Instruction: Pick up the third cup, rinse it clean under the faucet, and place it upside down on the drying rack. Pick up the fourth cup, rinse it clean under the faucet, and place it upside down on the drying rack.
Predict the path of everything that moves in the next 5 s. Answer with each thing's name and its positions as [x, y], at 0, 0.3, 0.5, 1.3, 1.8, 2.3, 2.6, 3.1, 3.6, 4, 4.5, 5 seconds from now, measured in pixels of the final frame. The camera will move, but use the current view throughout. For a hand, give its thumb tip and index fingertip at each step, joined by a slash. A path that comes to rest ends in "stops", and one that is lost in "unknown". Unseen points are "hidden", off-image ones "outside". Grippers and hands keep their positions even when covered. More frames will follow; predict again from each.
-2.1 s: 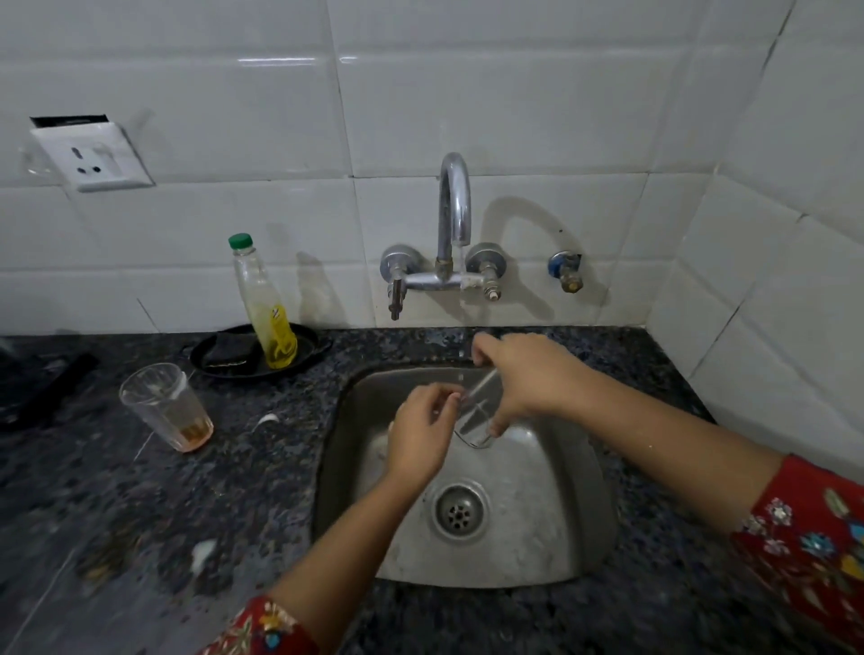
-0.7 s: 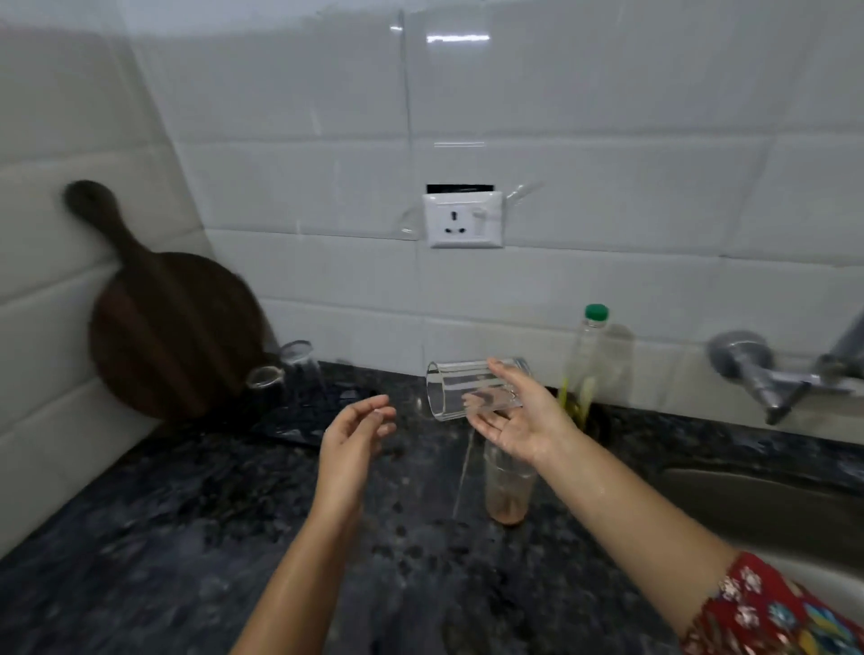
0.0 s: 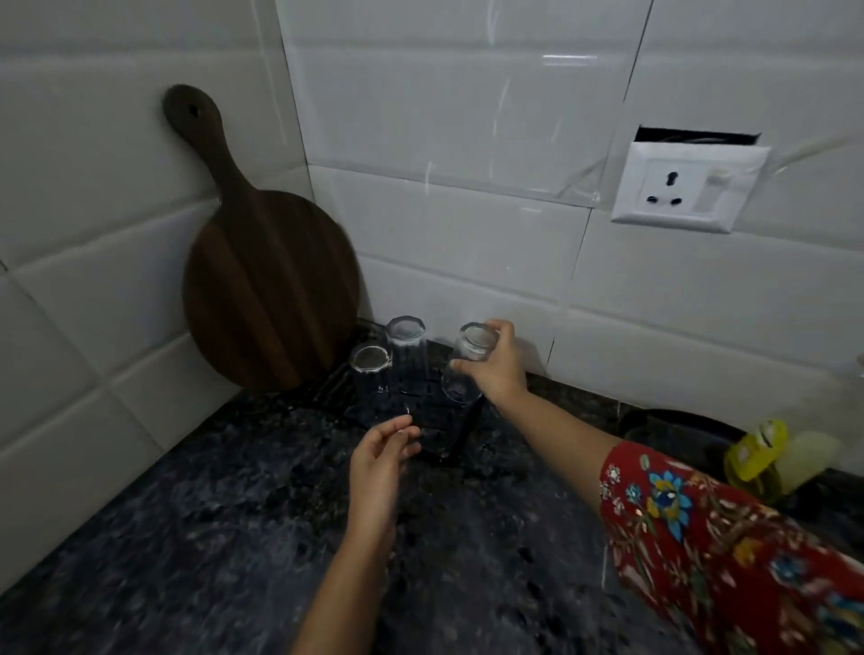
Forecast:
clear ribbed drinking glass: [468, 362] [455, 365] [452, 367] stops
clear ribbed drinking glass: [705, 565] [705, 565] [705, 565] [705, 565] [708, 562] outside outside outside outside outside outside outside
left hand: [403, 428]/[413, 416] [399, 428]/[408, 416] [399, 428]/[409, 416] [582, 525]/[600, 515] [640, 607]/[662, 598] outside outside outside outside outside outside outside
right hand: [448, 361]/[484, 328] [433, 373]/[462, 331] [430, 375]/[457, 332] [703, 524]/[724, 465] [664, 577]/[708, 523] outside outside outside outside outside outside outside

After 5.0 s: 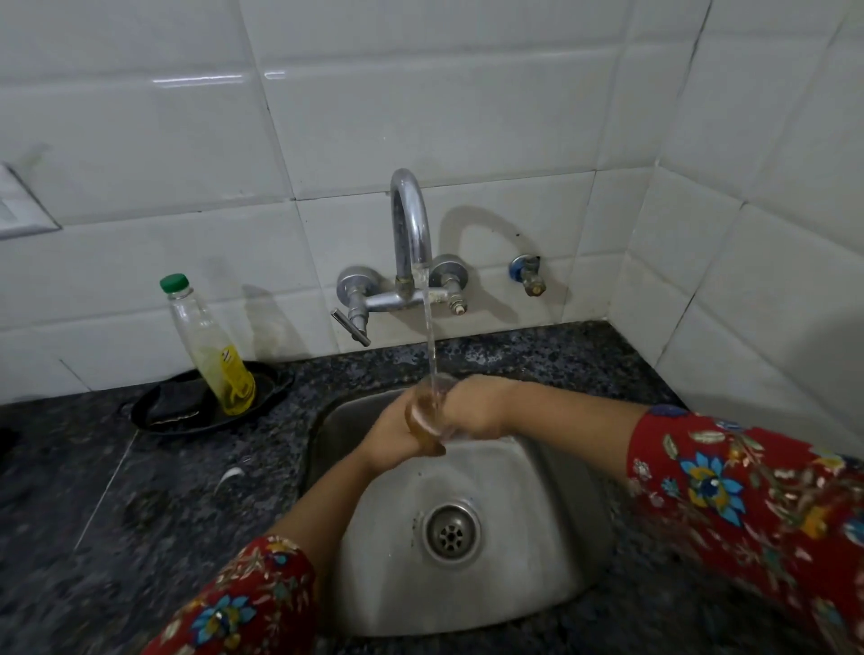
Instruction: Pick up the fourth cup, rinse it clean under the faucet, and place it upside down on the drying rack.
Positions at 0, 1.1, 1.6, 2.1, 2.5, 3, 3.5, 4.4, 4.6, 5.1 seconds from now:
clear ribbed drinking glass: [432, 413] [426, 430] [412, 449] [437, 421] [435, 409] [432, 420] [433, 426] [422, 454] [419, 456] [402, 485]
left hand: [454, 444]/[451, 398] [419, 456]/[419, 410] [396, 487]/[401, 435] [446, 452]/[446, 407] [445, 437]/[437, 403] [458, 441]/[452, 407] [460, 451]/[456, 417] [453, 459]/[446, 416] [430, 489]/[419, 433] [442, 474]/[441, 445]
right hand: [451, 431]/[444, 433] [428, 459]/[405, 441] [450, 470]/[416, 455] [438, 454]/[436, 462] [417, 428]/[428, 440] [414, 393]/[426, 410] [418, 416]/[445, 432] [411, 390]/[419, 429] [428, 410]/[413, 444] [439, 440]/[414, 444]

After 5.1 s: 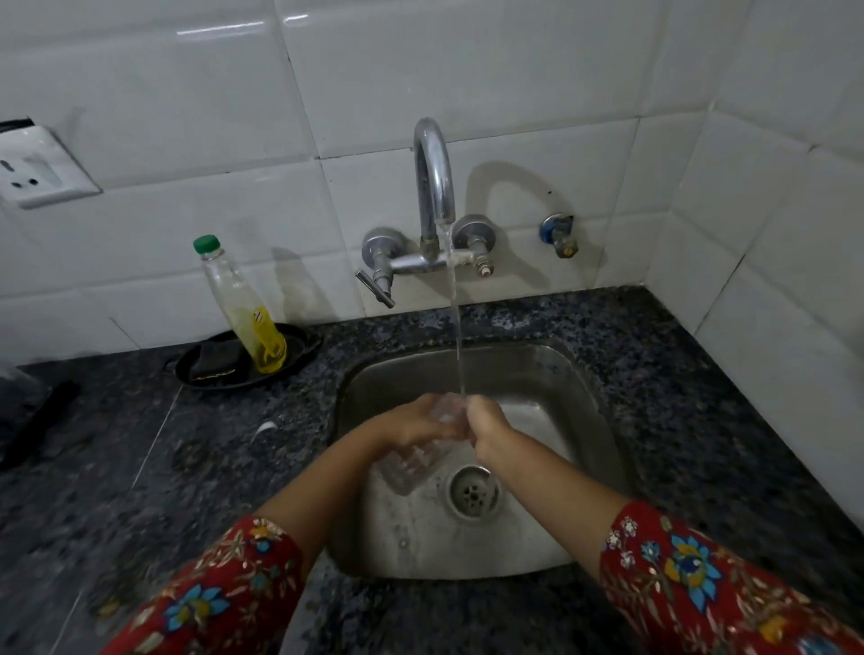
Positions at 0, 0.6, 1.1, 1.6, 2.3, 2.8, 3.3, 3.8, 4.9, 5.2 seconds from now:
clear ribbed drinking glass: [424, 443] [465, 377] [461, 368] [461, 364] [452, 363] [449, 397] [441, 384] [437, 347] [471, 395] [452, 389]
left hand: [464, 434]/[463, 406] [481, 399]/[468, 369] [485, 382]/[461, 354] [482, 385]/[474, 358] [473, 359]/[459, 345] [433, 362]/[472, 378] [415, 363]/[438, 357] [477, 339]/[473, 346] [479, 372]/[490, 371] [470, 412]/[471, 370]
right hand: [462, 402]/[437, 405] [457, 351]/[452, 374] [451, 336]/[453, 362] [452, 337]/[454, 365] [439, 327]/[446, 355] [442, 422]/[450, 364] [438, 372]/[424, 323] [463, 379]/[472, 365] [453, 415]/[445, 414] [486, 379]/[462, 342]

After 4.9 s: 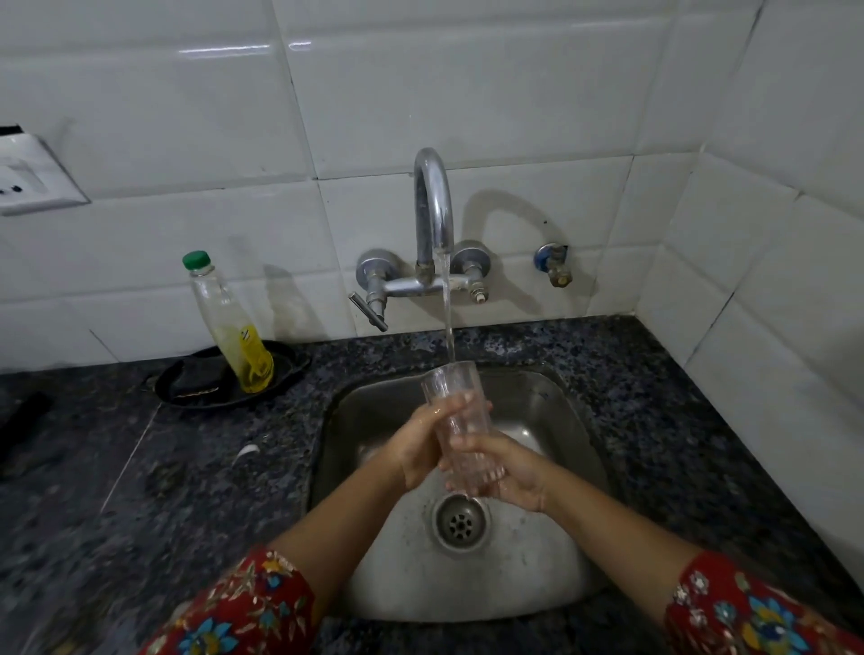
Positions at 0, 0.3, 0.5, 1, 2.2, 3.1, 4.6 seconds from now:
clear ribbed drinking glass: [463, 427] [443, 418] [456, 403] [448, 399] [461, 426] [479, 430] outside
left hand: [473, 403]/[483, 400] [461, 443]/[463, 398] [462, 443]/[465, 399] [461, 432]/[449, 398] [411, 343]/[376, 279] [433, 427]/[433, 410] outside
right hand: [445, 449]/[436, 445] [478, 410]/[455, 370] [482, 423]/[461, 431] [460, 425]/[430, 424] [449, 444]/[453, 405] [470, 458]/[493, 375] outside

